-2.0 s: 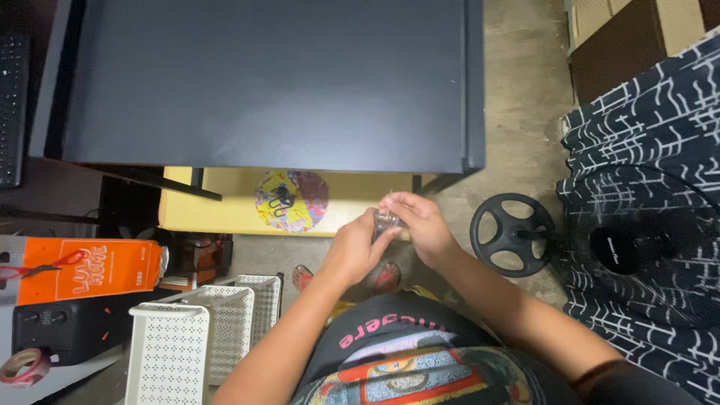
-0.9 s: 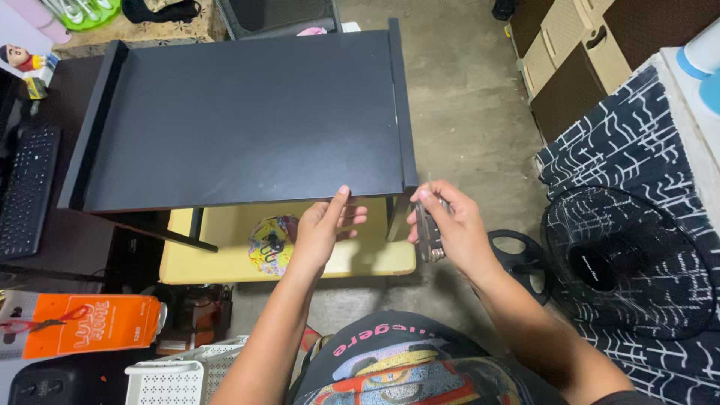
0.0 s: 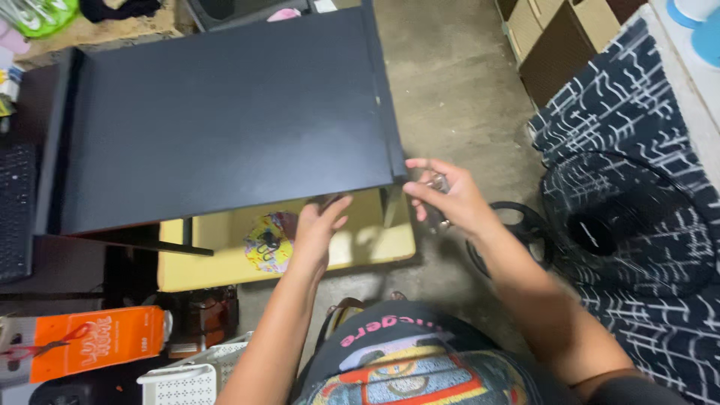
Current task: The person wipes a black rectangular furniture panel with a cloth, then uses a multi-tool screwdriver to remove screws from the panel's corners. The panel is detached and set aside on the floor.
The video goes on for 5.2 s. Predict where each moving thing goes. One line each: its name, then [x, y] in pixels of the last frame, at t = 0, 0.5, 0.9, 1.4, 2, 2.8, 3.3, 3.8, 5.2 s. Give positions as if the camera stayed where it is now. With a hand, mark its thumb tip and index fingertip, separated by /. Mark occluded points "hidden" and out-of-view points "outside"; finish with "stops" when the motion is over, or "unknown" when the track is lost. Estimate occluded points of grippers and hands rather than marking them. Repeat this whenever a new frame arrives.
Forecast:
folding multi-tool screwdriver: [436, 202] [426, 200] [412, 211] [457, 168] [446, 171] [456, 158] [463, 162] [464, 164] [454, 159]
left hand: [346, 198]/[346, 190] [371, 203]/[376, 192] [361, 182]/[379, 172] [365, 162]/[386, 159] [368, 165]/[389, 165] [389, 154]/[412, 152] [392, 151]/[413, 148] [373, 185]/[373, 181] [384, 179]/[383, 173]
right hand: [410, 190]/[405, 167] [406, 184]/[397, 179] [406, 209]/[390, 189] [446, 175]/[432, 164] [435, 180]/[421, 168] [445, 167]/[432, 156] [437, 157]/[438, 158] [437, 144]/[442, 175] [447, 189]/[438, 155]

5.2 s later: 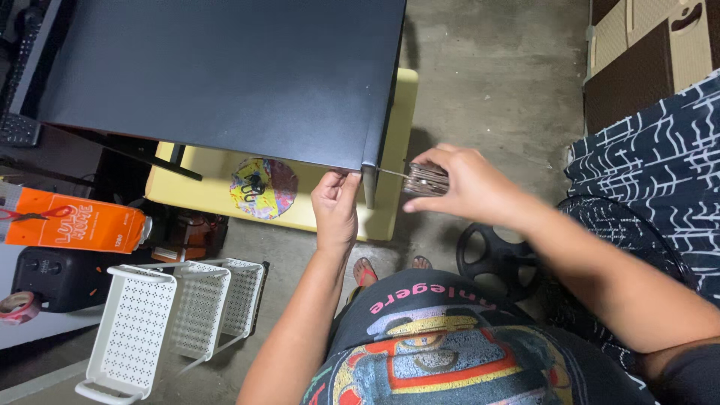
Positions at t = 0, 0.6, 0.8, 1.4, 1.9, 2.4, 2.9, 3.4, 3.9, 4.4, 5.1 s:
folding multi-tool screwdriver: [428, 180] [425, 185] [431, 190] [428, 175] [430, 173] [422, 181] [421, 174] [422, 175] [434, 173] [405, 186] [394, 180]
right hand: [408, 209]/[415, 169] [416, 198]/[421, 175] [424, 178]/[419, 196] [412, 194]/[424, 166] [416, 200]/[416, 162] [403, 201]/[414, 175] [407, 199]/[415, 163] [416, 192]/[411, 157] [408, 178]/[409, 162] [387, 171]/[385, 172] [370, 177]/[374, 168]

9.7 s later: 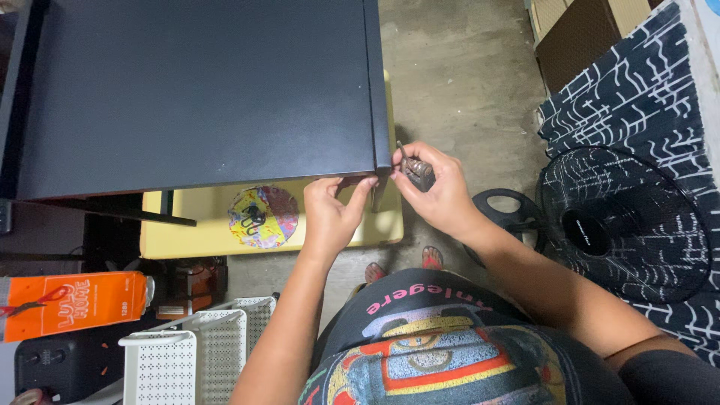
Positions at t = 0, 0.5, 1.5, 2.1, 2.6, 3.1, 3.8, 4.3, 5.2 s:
folding multi-tool screwdriver: [417, 172] [417, 172] [417, 176] [418, 175] [417, 176] [440, 202] [434, 171] [437, 169] [441, 170]
left hand: [372, 182]/[371, 173] [369, 175]/[374, 176] [371, 170]/[371, 178] [371, 180]/[372, 184] [370, 174]/[374, 179] [366, 175]/[371, 186] stops
right hand: [395, 173]/[398, 162] [397, 173]/[396, 163] [395, 176]/[397, 164] [396, 176]/[399, 165] [395, 177]/[396, 165] [421, 176]/[423, 189] [417, 183]/[418, 171] [433, 200]/[432, 170] [429, 198]/[432, 176]

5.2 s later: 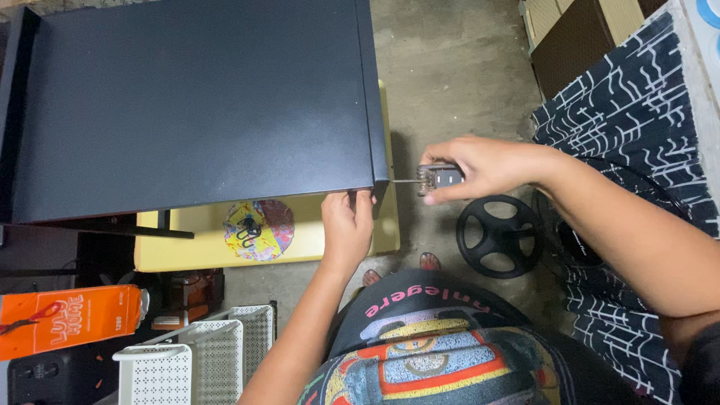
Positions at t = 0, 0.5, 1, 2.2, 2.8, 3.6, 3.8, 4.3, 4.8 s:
folding multi-tool screwdriver: [440, 178] [438, 177] [434, 187] [430, 184] [401, 184] [439, 195] [447, 179] [439, 79] [388, 12]
left hand: [366, 185]/[372, 197] [366, 187]/[371, 194] [369, 188]/[373, 195] [366, 190]/[373, 187] [365, 187]/[373, 181] [390, 213]/[397, 210] [401, 172]/[412, 170] [326, 59]/[316, 49] [326, 34]/[340, 42]
right hand: [428, 205]/[431, 183] [420, 196]/[420, 168] [423, 217]/[426, 175] [411, 192]/[407, 176] [380, 182]/[373, 165] [433, 172]/[433, 167] [440, 158]/[432, 152] [432, 66]/[421, 73] outside/[369, 5]

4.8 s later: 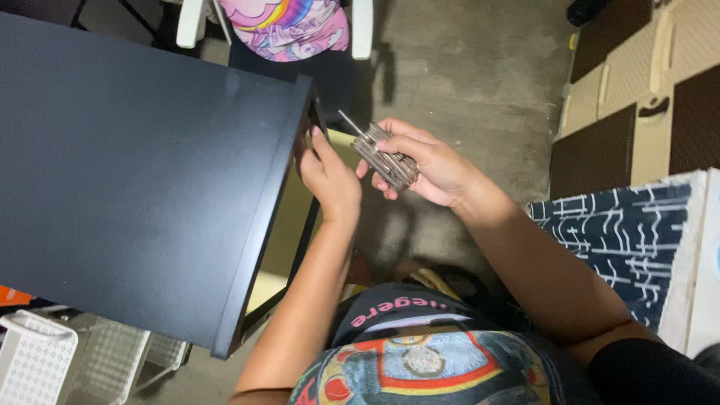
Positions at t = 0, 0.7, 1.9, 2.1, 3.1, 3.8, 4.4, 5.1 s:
folding multi-tool screwdriver: [386, 159] [386, 170] [370, 156] [374, 153] [374, 152] [373, 150] [378, 165] [375, 176]
left hand: [317, 132]/[335, 137] [301, 170]/[286, 157] [303, 162]/[296, 151] [303, 160]/[294, 153] [295, 151]/[294, 146] [302, 154]/[302, 155] [302, 154]/[297, 157] [305, 158]/[296, 162]
right hand: [384, 140]/[370, 139] [379, 155]/[365, 162] [366, 172]/[355, 152] [364, 162]/[356, 148] [364, 160]/[357, 152] [359, 174]/[353, 151] [367, 144]/[354, 164] [359, 165]/[359, 169]

